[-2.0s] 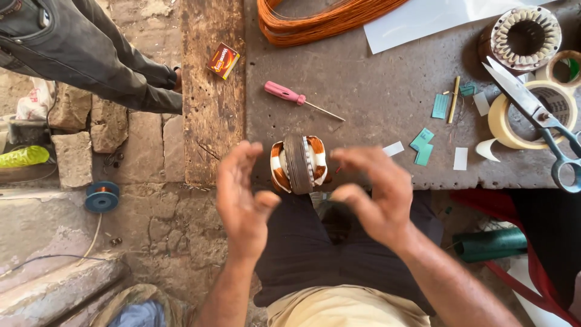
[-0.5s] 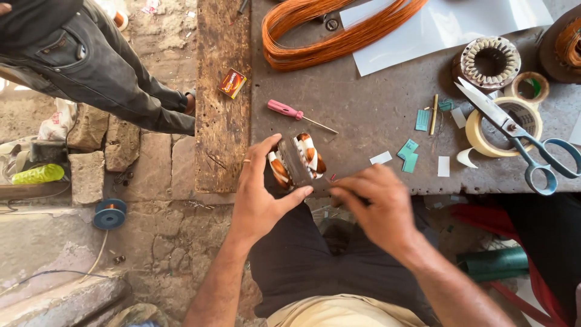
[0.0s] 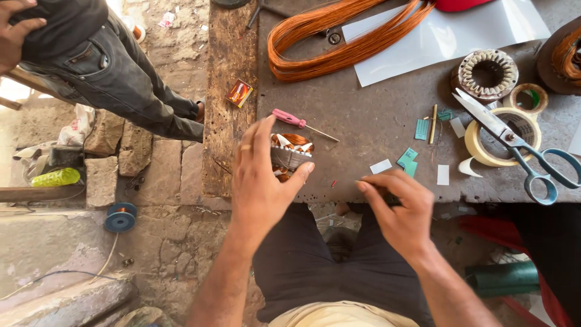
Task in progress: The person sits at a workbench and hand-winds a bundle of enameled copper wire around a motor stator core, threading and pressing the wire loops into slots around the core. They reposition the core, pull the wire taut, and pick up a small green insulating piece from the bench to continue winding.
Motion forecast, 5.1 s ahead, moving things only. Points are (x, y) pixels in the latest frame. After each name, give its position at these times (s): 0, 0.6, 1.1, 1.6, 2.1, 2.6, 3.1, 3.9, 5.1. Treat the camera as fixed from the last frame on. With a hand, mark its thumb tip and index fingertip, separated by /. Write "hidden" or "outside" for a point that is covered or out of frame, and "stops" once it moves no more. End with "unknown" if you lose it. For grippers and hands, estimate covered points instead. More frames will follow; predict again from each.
stator core with copper windings and white insulation: (290, 157) (299, 159) (302, 161) (301, 160) (302, 160) (302, 159) (301, 162) (297, 175) (305, 168)
left hand: (310, 166)/(267, 116) (325, 164)/(316, 110) (329, 142)/(302, 114) (331, 139)/(304, 113) (331, 139)/(306, 115) (329, 139)/(307, 117) (322, 140)/(302, 117) (300, 146)/(293, 130) (314, 142)/(300, 128)
right hand: (362, 183)/(366, 177) (357, 179)/(361, 174) (323, 190)/(314, 173) (319, 179)/(313, 173) (318, 189)/(307, 183) (324, 176)/(319, 162) (336, 170)/(329, 159) (332, 205)/(330, 192) (319, 202)/(317, 190)

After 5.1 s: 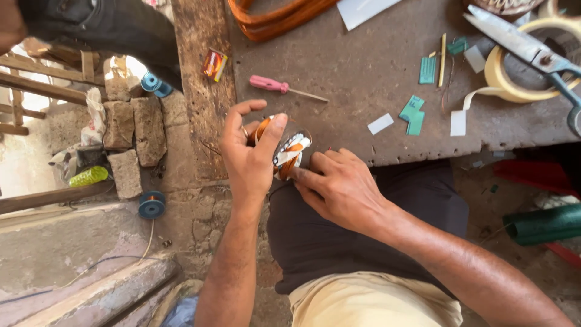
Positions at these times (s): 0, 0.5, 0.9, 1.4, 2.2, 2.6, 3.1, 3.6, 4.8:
stator core with copper windings and white insulation: (281, 149) (294, 138) (303, 128) (303, 122) (300, 123) (295, 126) (280, 146) stops
looped bundle of copper wire: (280, 15) (280, 15) (280, 15) (280, 15) (280, 15) (280, 15) (280, 15) (280, 15) outside
left hand: (280, 119)/(264, 105) (297, 98)/(282, 90) (311, 80)/(289, 77) (312, 79)/(290, 76) (287, 79)/(282, 67) (296, 83)/(285, 70) (258, 105)/(247, 83) (269, 135)/(243, 110) (190, 174)/(201, 143)
right hand: (299, 186)/(296, 172) (329, 162)/(316, 149) (339, 148)/(323, 130) (337, 146)/(326, 127) (320, 163)/(297, 156) (314, 160)/(298, 152) (385, 135)/(382, 123) (368, 161)/(368, 149) outside

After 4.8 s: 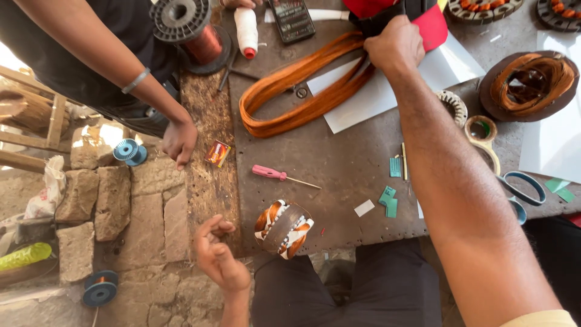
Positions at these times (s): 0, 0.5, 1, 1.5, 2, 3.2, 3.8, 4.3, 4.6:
looped bundle of copper wire: (310, 84) (308, 87) (297, 81) (305, 85) outside outside outside outside outside
left hand: (216, 250)/(218, 218) (223, 239)/(224, 216) (224, 236)/(226, 218) (223, 237)/(227, 219) (168, 294)/(178, 266) outside outside outside outside
right hand: (369, 44)/(388, 36) (372, 36)/(379, 43) (347, 4)/(351, 15) outside (540, 135)/(556, 131) outside/(472, 325) (425, 320)/(408, 283) outside outside

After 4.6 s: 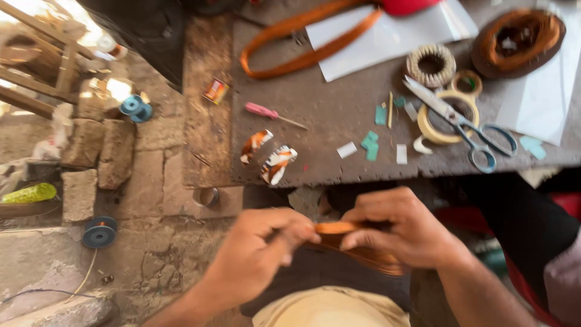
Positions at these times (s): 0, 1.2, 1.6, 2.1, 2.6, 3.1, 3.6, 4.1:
looped bundle of copper wire: (356, 243) (347, 246) (353, 302) (361, 231) (354, 211) (349, 216) (336, 212) (363, 221)
left hand: (310, 232)/(317, 244) (225, 245)/(236, 255) (275, 255)/(272, 272) (296, 207)/(303, 224) (308, 197)/(313, 217) (326, 231)/(323, 213) (304, 209)/(308, 196) (232, 144)/(226, 130)
right hand: (346, 248)/(344, 224) (469, 238)/(462, 256) (440, 254)/(427, 260) (441, 240)/(436, 240) (331, 229)/(329, 209) (333, 235)/(331, 226) (328, 232)/(328, 221) (352, 234)/(355, 224)

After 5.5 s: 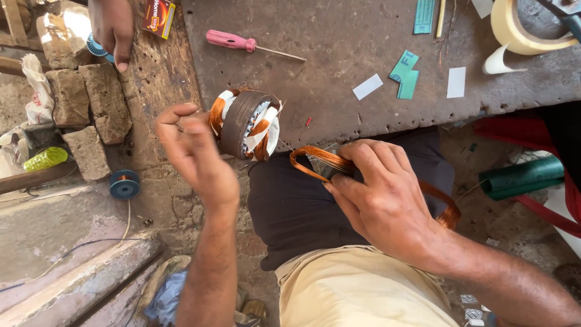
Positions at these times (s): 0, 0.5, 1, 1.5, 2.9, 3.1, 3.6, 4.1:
looped bundle of copper wire: (368, 178) (368, 181) (377, 177) (360, 151) (325, 134) (323, 133) (314, 131) (308, 137)
left hand: (193, 125)/(191, 115) (265, 183)/(257, 168) (280, 150)/(285, 133) (140, 122)/(155, 133) (193, 101)/(203, 101) (168, 101)/(174, 98) (206, 123)/(215, 103) (228, 130)/(234, 125)
right hand: (331, 193)/(334, 179) (337, 200)/(339, 185) (347, 196)/(348, 182) (314, 163)/(324, 158) (284, 145)/(292, 136) stops

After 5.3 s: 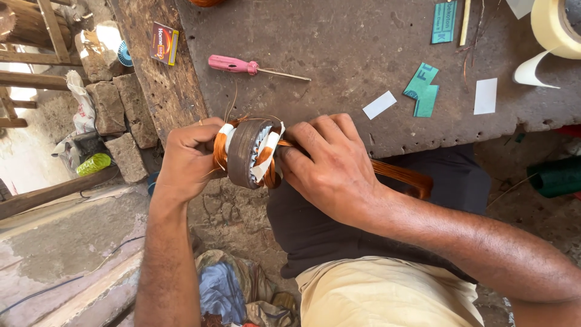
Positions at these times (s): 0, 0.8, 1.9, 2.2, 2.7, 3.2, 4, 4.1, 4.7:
stator core with copper windings and white insulation: (250, 153) (247, 158) (248, 161) (247, 158) (248, 158) (248, 152) (263, 152) stops
looped bundle of copper wire: (322, 159) (314, 159) (308, 157) (306, 153) (311, 156) (317, 154) (324, 162) stops
small green insulating paper piece: (426, 101) (426, 101) (426, 101) (426, 101) (426, 101) (416, 126) (365, 219) (364, 224) (353, 226)
left hand: (237, 151)/(238, 140) (237, 153)/(234, 147) (232, 150)/(243, 137) (235, 147)/(245, 134) (229, 152)/(237, 142) (217, 156)/(217, 134) (345, 231)/(347, 217) (345, 235)/(347, 220) (314, 261)/(309, 261)
right hand: (287, 166)/(286, 153) (286, 163)/(286, 157) (296, 184)/(296, 174) (297, 185)/(294, 173) (379, 163)/(374, 151) (422, 151)/(424, 137) (369, 241)/(368, 220) (368, 245)/(367, 221) (365, 236)/(360, 222)

